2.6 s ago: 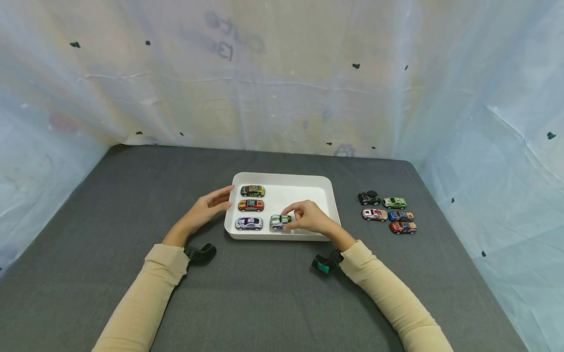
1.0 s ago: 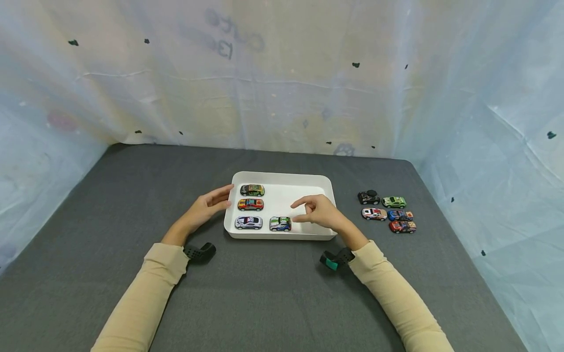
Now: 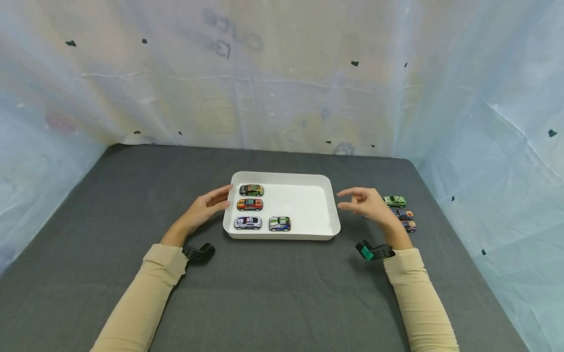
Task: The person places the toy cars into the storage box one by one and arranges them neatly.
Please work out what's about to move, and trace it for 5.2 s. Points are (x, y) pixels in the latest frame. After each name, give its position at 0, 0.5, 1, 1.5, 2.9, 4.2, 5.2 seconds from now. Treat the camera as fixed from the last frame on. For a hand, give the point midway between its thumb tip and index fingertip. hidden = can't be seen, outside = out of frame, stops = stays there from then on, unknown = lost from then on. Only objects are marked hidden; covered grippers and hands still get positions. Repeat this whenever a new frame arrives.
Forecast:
white and red toy car: (371, 213) (371, 213) (371, 213) (371, 212) (372, 212) (368, 206) (354, 199)
right hand: (336, 201) (350, 202) (361, 205) (370, 208) (372, 214) (369, 208) (355, 202)

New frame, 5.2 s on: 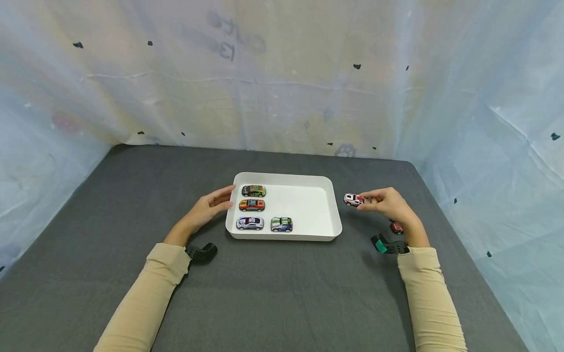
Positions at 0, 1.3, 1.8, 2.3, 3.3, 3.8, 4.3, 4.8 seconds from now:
white and red toy car: (355, 200) (311, 202) (296, 205) (285, 206) (281, 206) stops
right hand: (356, 203) (312, 205) (296, 207) (285, 208) (279, 206) (278, 207) (281, 204) (297, 199)

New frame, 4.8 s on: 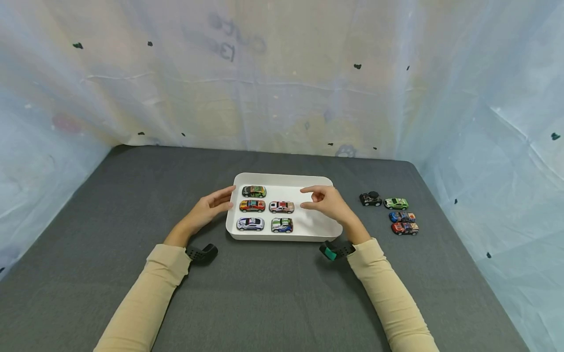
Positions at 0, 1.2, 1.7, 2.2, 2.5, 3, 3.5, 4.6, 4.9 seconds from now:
right hand: (297, 199) (347, 185) (363, 184) (371, 188) (371, 191) stops

